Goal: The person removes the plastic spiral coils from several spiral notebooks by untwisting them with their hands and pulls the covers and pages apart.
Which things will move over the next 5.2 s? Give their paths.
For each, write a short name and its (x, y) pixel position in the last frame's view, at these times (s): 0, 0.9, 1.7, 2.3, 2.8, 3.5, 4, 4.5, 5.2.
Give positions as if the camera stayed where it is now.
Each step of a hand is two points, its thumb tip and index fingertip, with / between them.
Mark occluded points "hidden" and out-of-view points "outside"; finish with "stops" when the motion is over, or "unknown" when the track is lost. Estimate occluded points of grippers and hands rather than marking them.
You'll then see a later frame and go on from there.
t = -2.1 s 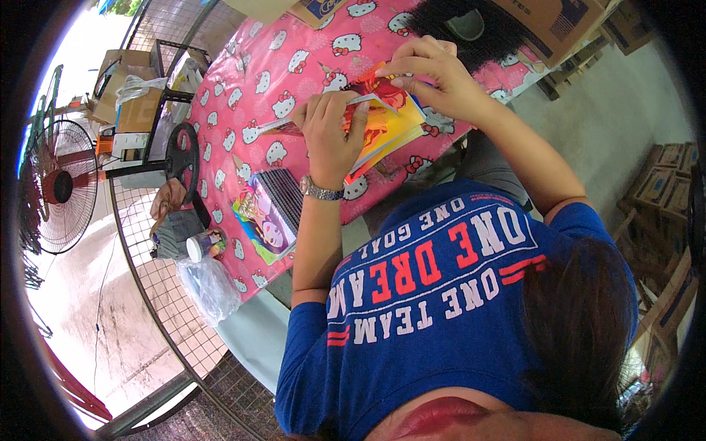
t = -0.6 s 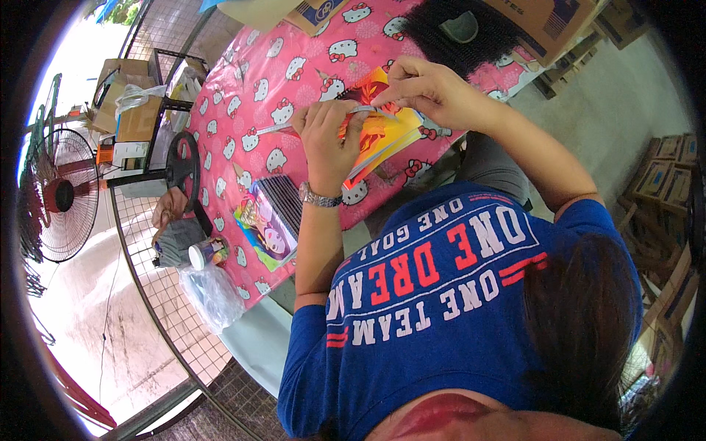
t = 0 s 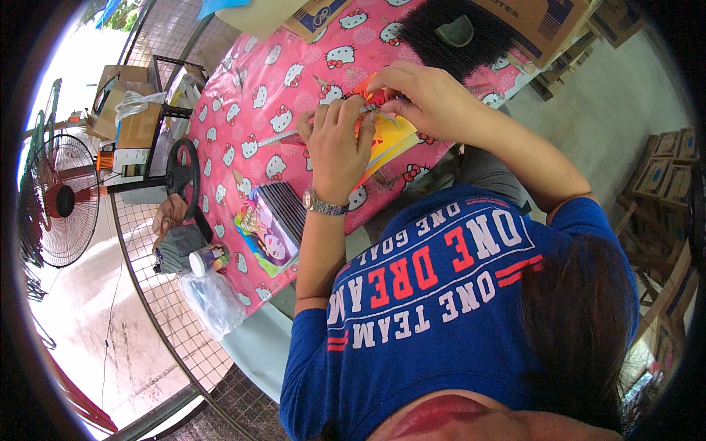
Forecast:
red and yellow Glam Girl notebook: (322, 123) (333, 132) (334, 127) (328, 132) (326, 126) (331, 129) (341, 133) (353, 121) (329, 94)
dark green rubber pad: (455, 31) (383, 46) (355, 107) (355, 101) (342, 107) (331, 112) (321, 102) (322, 100) (467, 25)
black spiral coil: (403, 104) (445, 92) (424, 118) (411, 119) (397, 105) (384, 112) (379, 118) (370, 108) (318, 78)
left hand: (370, 116)/(361, 102) (363, 132)/(335, 128) (358, 130)/(338, 122) (357, 130)/(330, 118) (357, 126)/(328, 117) (341, 128)/(313, 122) (343, 133)/(314, 127) (321, 136)/(311, 127) (302, 128)/(299, 125)
right hand: (384, 100)/(372, 81) (392, 58)/(380, 39) (373, 118)/(360, 105) (363, 100)/(337, 106) (360, 115)/(348, 107) (351, 119)/(338, 109) (332, 102)/(316, 110) (324, 104)/(309, 113) (435, 48)/(436, 24)

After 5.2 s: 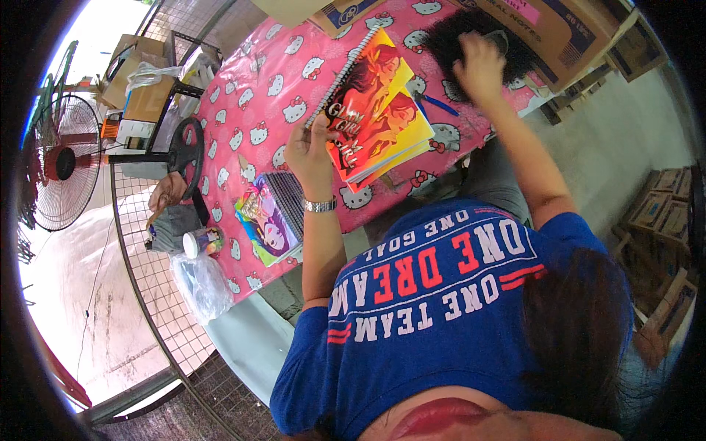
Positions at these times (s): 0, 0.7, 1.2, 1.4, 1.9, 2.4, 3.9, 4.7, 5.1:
red and yellow Glam Girl notebook: (362, 88) (340, 89) (343, 88) (339, 93) (246, 205) (264, 221) stops
red and yellow Glam Girl notebook: (386, 132) (386, 132) (386, 132) (386, 132) (386, 132) (386, 132) (352, 116) (360, 115) (364, 113)
blue-handled pliers: (434, 104) (425, 95) (345, 144) (348, 155) (428, 95) (437, 110) stops
black spiral coil: (344, 72) (323, 79) (330, 78) (328, 83) (272, 193) (283, 209) hidden hidden hidden
black spiral coil: hidden hidden hidden hidden hidden hidden hidden (434, 69) (427, 94)
left hand: (320, 119)/(318, 116) (318, 122)/(310, 114) (318, 136)/(310, 115) (313, 139)/(306, 121) (230, 245)/(223, 241) (264, 259)/(257, 257) (360, 123)/(358, 110) (374, 117)/(360, 112) (376, 118)/(360, 113)
right hand: (458, 60)/(463, 38) (425, 110)/(427, 85) (365, 160)/(347, 125) (357, 157)/(338, 138) (426, 95)/(424, 79) (446, 289)/(438, 289) (448, 55)/(439, 42) (412, 60)/(397, 59) (409, 101)/(394, 89)

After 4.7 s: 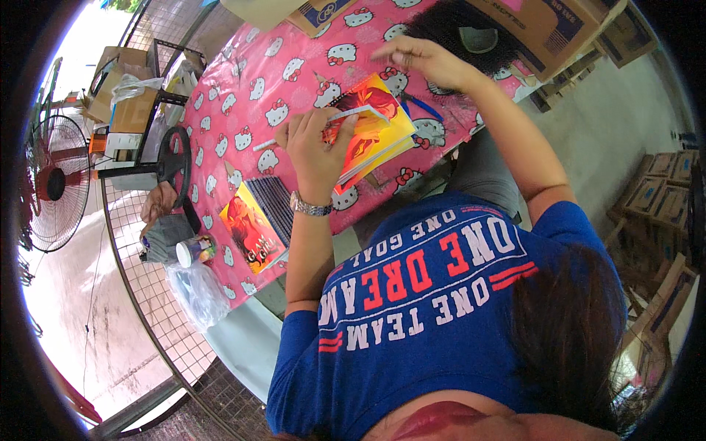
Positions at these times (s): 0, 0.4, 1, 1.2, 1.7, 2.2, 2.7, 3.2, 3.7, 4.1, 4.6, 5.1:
dark green rubber pad: (478, 40) (478, 40) (478, 40) (478, 40) (478, 40) (478, 40) (478, 40) (478, 40) (411, 36) (375, 99) (376, 89) (380, 90)
black spiral coil: (414, 64) (406, 91) (401, 105) (401, 106) (401, 102) (398, 100) (403, 100) (415, 101) (437, 99) (427, 118) (427, 110) (439, 120)
left hand: (353, 118)/(338, 114) (354, 119)/(338, 115) (357, 122)/(340, 119) (355, 118)/(339, 117) (357, 115)/(339, 112) (369, 113)/(352, 102) (371, 108)/(359, 94) (371, 114)/(362, 100) (343, 120)/(319, 117) (358, 126)/(335, 118) (360, 122)/(337, 111) (363, 123)/(340, 111)
right hand: (390, 56)/(375, 56) (387, 100)/(371, 88) (390, 109)/(371, 103) (392, 112)/(374, 105) (389, 107)/(372, 96) (382, 98)/(371, 90) (380, 99)/(376, 92) (376, 93)/(364, 80) (410, 47)/(403, 26) (380, 106)/(362, 91) (387, 103)/(363, 98) (387, 77)/(346, 88)

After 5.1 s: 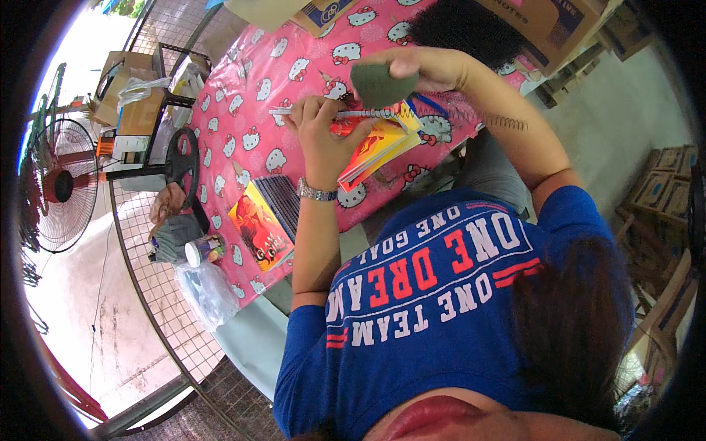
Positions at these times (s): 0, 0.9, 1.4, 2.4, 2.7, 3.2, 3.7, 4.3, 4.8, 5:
red and yellow Glam Girl notebook: (344, 117) (330, 110) (338, 106) (354, 115) (355, 118) (350, 117) (355, 118) (367, 118) (372, 118) (371, 122)
dark green rubber pad: (382, 84) (464, 26) (464, 26) (391, 90) (385, 84) (363, 97) (352, 93) (333, 101) (332, 81) (325, 86)
black spiral coil: (443, 114) (382, 90) (383, 92) (438, 121) (437, 119) (425, 117) (410, 117) (393, 104) (391, 104) (388, 109)
left hand: (368, 119)/(345, 108) (367, 105)/(348, 98) (362, 104)/(348, 99) (374, 119)/(344, 109) (375, 122)/(346, 112) (366, 122)/(342, 108) (367, 122)/(340, 107) (337, 120)/(318, 116) (340, 115)/(321, 107) (334, 117)/(315, 109)
right hand: (390, 72)/(350, 84) (368, 99)/(366, 88) (375, 99)/(368, 91) (397, 85)/(372, 78) (393, 85)/(364, 94) (375, 107)/(356, 99) (361, 97)/(346, 92) (340, 97)/(332, 103) (336, 64)/(313, 82) (332, 94)/(314, 98)

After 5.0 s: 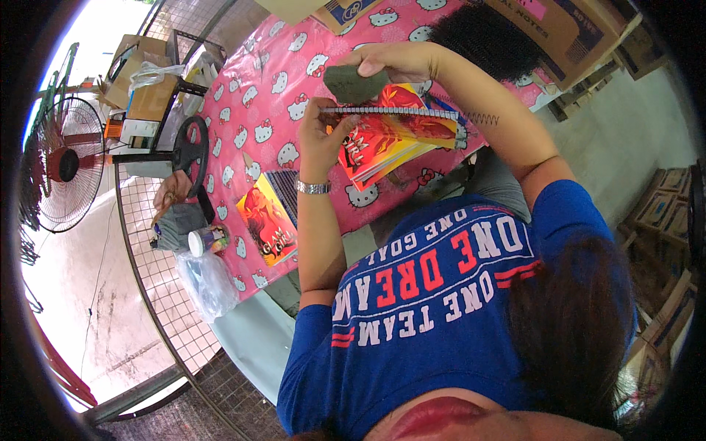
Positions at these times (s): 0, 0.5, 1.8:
red and yellow Glam Girl notebook: (390, 123) (389, 110) (378, 90)
dark green rubber pad: (354, 83) (422, 26) (481, 40)
blue-handled pliers: (456, 111) (456, 111) (352, 148)
black spiral coil: (410, 111) (375, 83) (355, 78)
left hand: (355, 115)/(336, 106) (339, 119)/(319, 111) (331, 125)/(327, 120)
right hand: (357, 92)/(336, 94) (414, 38)/(427, 30) (371, 163)/(351, 127)

